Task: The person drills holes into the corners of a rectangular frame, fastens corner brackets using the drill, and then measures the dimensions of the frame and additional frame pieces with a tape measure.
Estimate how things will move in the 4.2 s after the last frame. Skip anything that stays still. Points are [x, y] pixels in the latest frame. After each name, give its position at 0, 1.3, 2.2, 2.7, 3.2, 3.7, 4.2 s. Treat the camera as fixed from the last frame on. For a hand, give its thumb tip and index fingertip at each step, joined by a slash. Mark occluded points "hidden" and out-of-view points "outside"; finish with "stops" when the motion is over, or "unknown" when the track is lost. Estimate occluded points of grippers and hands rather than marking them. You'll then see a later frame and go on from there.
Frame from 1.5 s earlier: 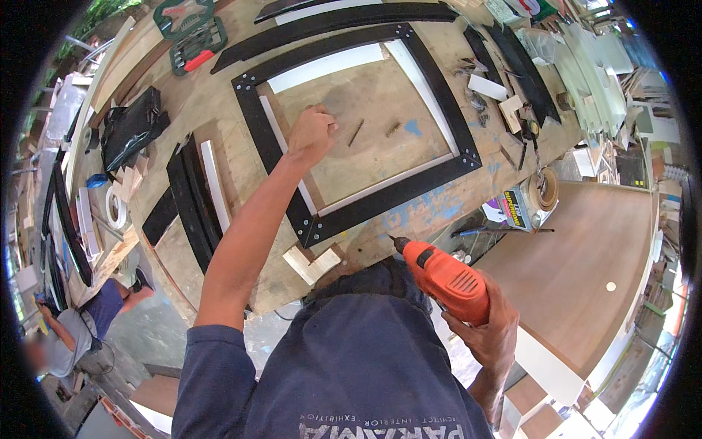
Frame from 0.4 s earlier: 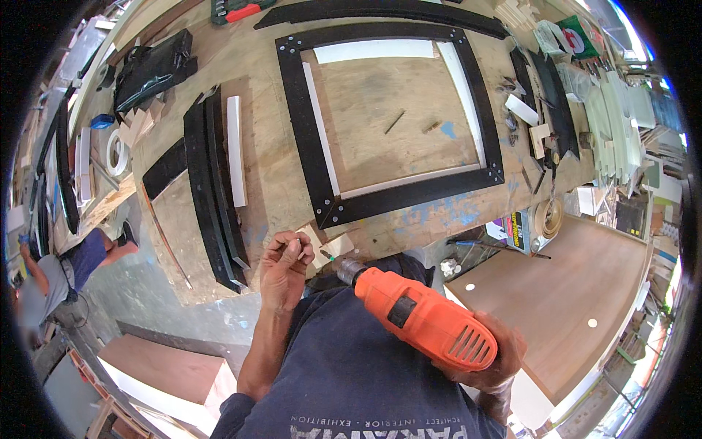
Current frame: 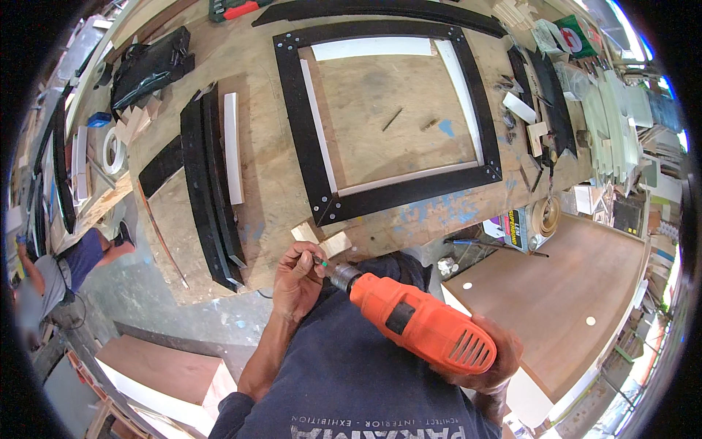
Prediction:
orange electric drill: [419, 322] [439, 312] [454, 296] [471, 263] [437, 110] [436, 109] [441, 113]
small screw: [316, 259] [324, 255] [345, 232] [341, 197] [362, 56] [359, 60] [359, 62]
left hand: [305, 254]/[311, 248] [313, 256]/[323, 247] [319, 233]/[334, 178] [328, 201]/[311, 145] [323, 111]/[297, 79] [286, 58]/[270, 43] [303, 48]/[295, 28]
right hand: [434, 362]/[476, 316] [442, 360]/[489, 307] [459, 347]/[507, 298] [479, 305]/[511, 268] [458, 120]/[447, 118] [434, 152]/[465, 134] [330, 229]/[342, 193]

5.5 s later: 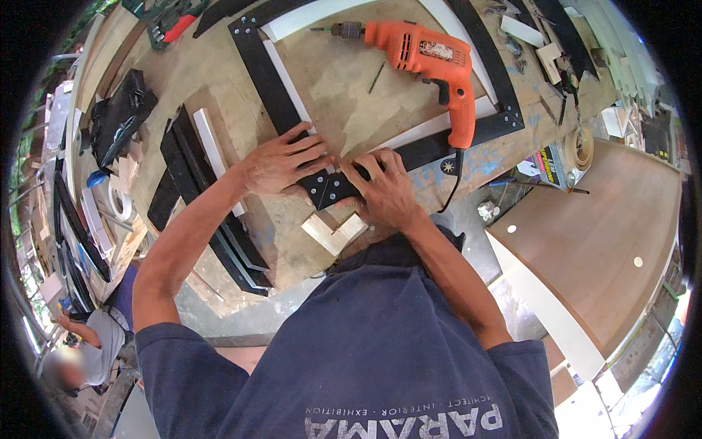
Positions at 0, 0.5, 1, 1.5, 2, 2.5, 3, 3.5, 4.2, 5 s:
black rectangular frame: [375, 88] [375, 85] [373, 82] [377, 82] [375, 82] [371, 80] stops
left hand: [300, 195]/[329, 155] [294, 195]/[328, 156] [309, 201]/[339, 154] [332, 209]/[340, 151] [328, 210]/[342, 156] [331, 201]/[338, 152] [336, 204]/[336, 156] [284, 39]/[245, 17] [262, 28]/[245, 10] [266, 28]/[247, 13]
right hand: [342, 203]/[342, 163] [343, 199]/[339, 162] [344, 200]/[342, 163] [344, 204]/[344, 164] [438, 129]/[474, 107] [392, 123]/[393, 99] [343, 149]/[345, 133] [348, 143]/[345, 129] [350, 147]/[341, 126] [350, 203]/[339, 169]

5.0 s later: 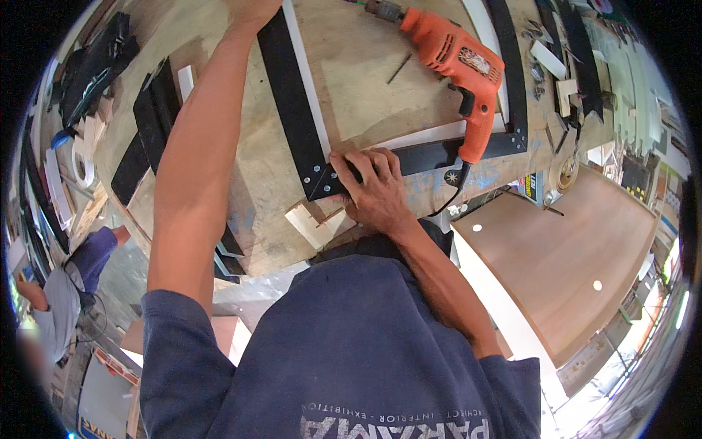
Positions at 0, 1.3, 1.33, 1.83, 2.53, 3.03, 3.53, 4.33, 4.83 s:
orange electric drill: [462, 59] [462, 59] [462, 59] [462, 59] [457, 64] [457, 54] [520, 165] [430, 229] [403, 238]
black rectangular frame: [395, 68] [394, 61] [397, 60] [403, 59] [388, 70] [385, 68] [392, 55] [386, 48] [387, 48]
small screw: [345, 1] [345, 1] [345, 1] [345, 1] [345, 1] outside [321, 101] [250, 224] hidden
left hand: outside [315, 198]/[302, 153] [316, 198]/[305, 153] [319, 200]/[305, 158] [303, 217]/[292, 178] [307, 218]/[296, 178] [314, 208]/[311, 167] [319, 203]/[313, 159] [316, 203]/[314, 159]
right hand: [337, 196]/[334, 160] [382, 282]/[383, 248] [405, 342]/[407, 324] outside [461, 128]/[487, 115] [472, 96]/[466, 96] [523, 232]/[535, 199] [473, 286]/[494, 243] [462, 289]/[483, 246]

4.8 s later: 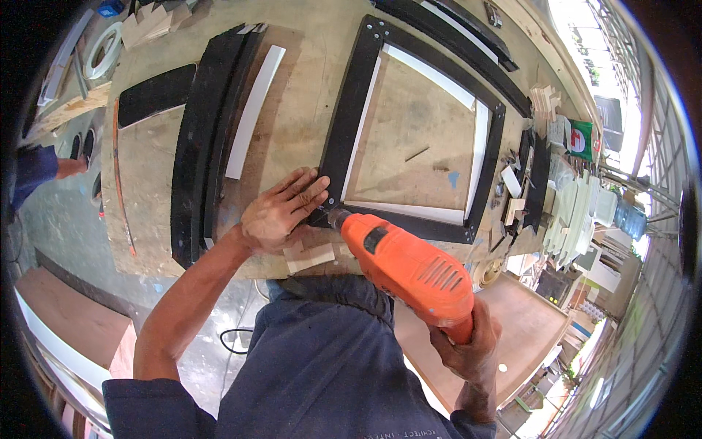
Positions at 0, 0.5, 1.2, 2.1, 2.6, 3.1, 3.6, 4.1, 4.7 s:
orange electric drill: [411, 269] [397, 261] [399, 261] [399, 259] [396, 263] [474, 275] [522, 277] [499, 255] [499, 238]
black rectangular frame: [415, 134] [407, 135] [407, 136] [407, 135] [408, 136] [418, 136] [429, 149] [421, 144] [460, 142]
wooden slat with one white face: [411, 211] [411, 211] [411, 211] [411, 211] [411, 211] [411, 211] [411, 211] [411, 211] [464, 188]
left hand: [300, 230]/[325, 191] [308, 233]/[329, 193] [308, 233]/[331, 194] [309, 234]/[332, 195] [309, 233]/[331, 193] [303, 227]/[322, 189] [339, 215]/[328, 201] [400, 232]/[407, 203] [438, 209]/[463, 193]
right hand: [432, 322]/[457, 289] [442, 323]/[454, 279] [445, 322]/[458, 281] [444, 319]/[456, 273] [444, 317]/[454, 273] [486, 329]/[505, 305] [508, 308]/[497, 294] [488, 281]/[478, 273] [488, 262]/[478, 253]

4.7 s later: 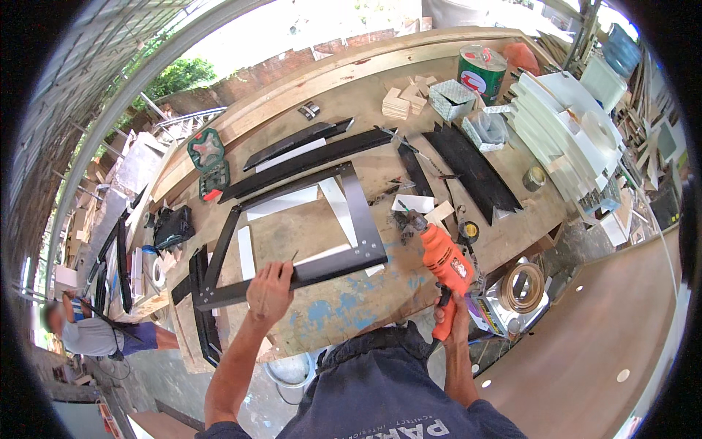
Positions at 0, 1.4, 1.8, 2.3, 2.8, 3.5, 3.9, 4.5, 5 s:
orange electric drill: [445, 260] [406, 246] [407, 254] stops
black rectangular frame: [290, 236] [272, 110] [258, 170] [251, 208] [258, 209] [246, 210] [255, 221] [242, 229] [240, 225]
wooden slat with one white face: [313, 260] [193, 141] [196, 222] [218, 279] [244, 239] [285, 320] [316, 305] stops
left hand: [291, 287]/[289, 267] [191, 147]/[183, 132] [197, 231]/[187, 220] [203, 280]/[206, 280] [188, 281]/[209, 272] [153, 254]/[148, 243] [162, 253]/[160, 247] [159, 260]/[156, 255] [162, 251]/[156, 244]
right hand: [457, 291]/[444, 289] [424, 261]/[437, 257] [365, 229]/[371, 208] [209, 270]/[209, 259] [245, 253]/[249, 241] [264, 338]/[241, 326] [271, 330]/[260, 312] [113, 242]/[126, 227] [93, 226]/[115, 214]

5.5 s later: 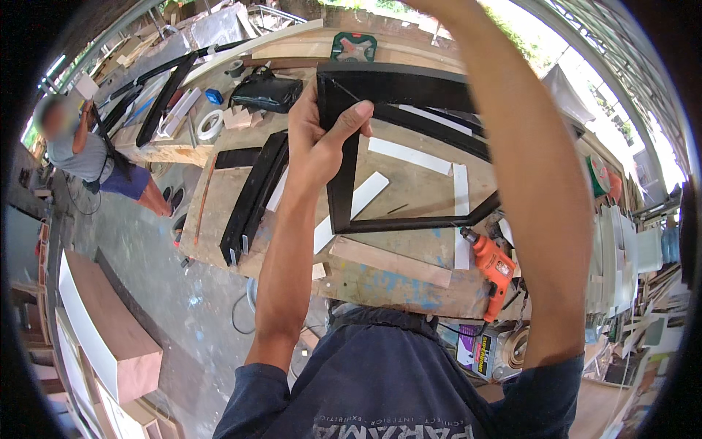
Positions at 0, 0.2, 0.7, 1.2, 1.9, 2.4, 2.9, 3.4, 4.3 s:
black rectangular frame: [433, 151] [417, 155] [427, 157] [431, 157] [427, 152] [411, 147] [441, 153] [434, 151] [437, 144]
left hand: [356, 103]/[346, 91] [353, 100]/[343, 86] [344, 98]/[334, 83] [297, 47]/[328, 62] [261, 72]/[291, 75] [241, 64]/[268, 65] [231, 60]/[257, 61] [261, 69]/[262, 63] [320, 111]/[315, 106]
right hand: outside [287, 35]/[292, 27] [310, 52]/[301, 40] [330, 12]/outside [288, 131]/[295, 105] [457, 154]/[471, 155] [519, 101]/[514, 97] [518, 95]/[518, 91] [519, 116]/[510, 115]

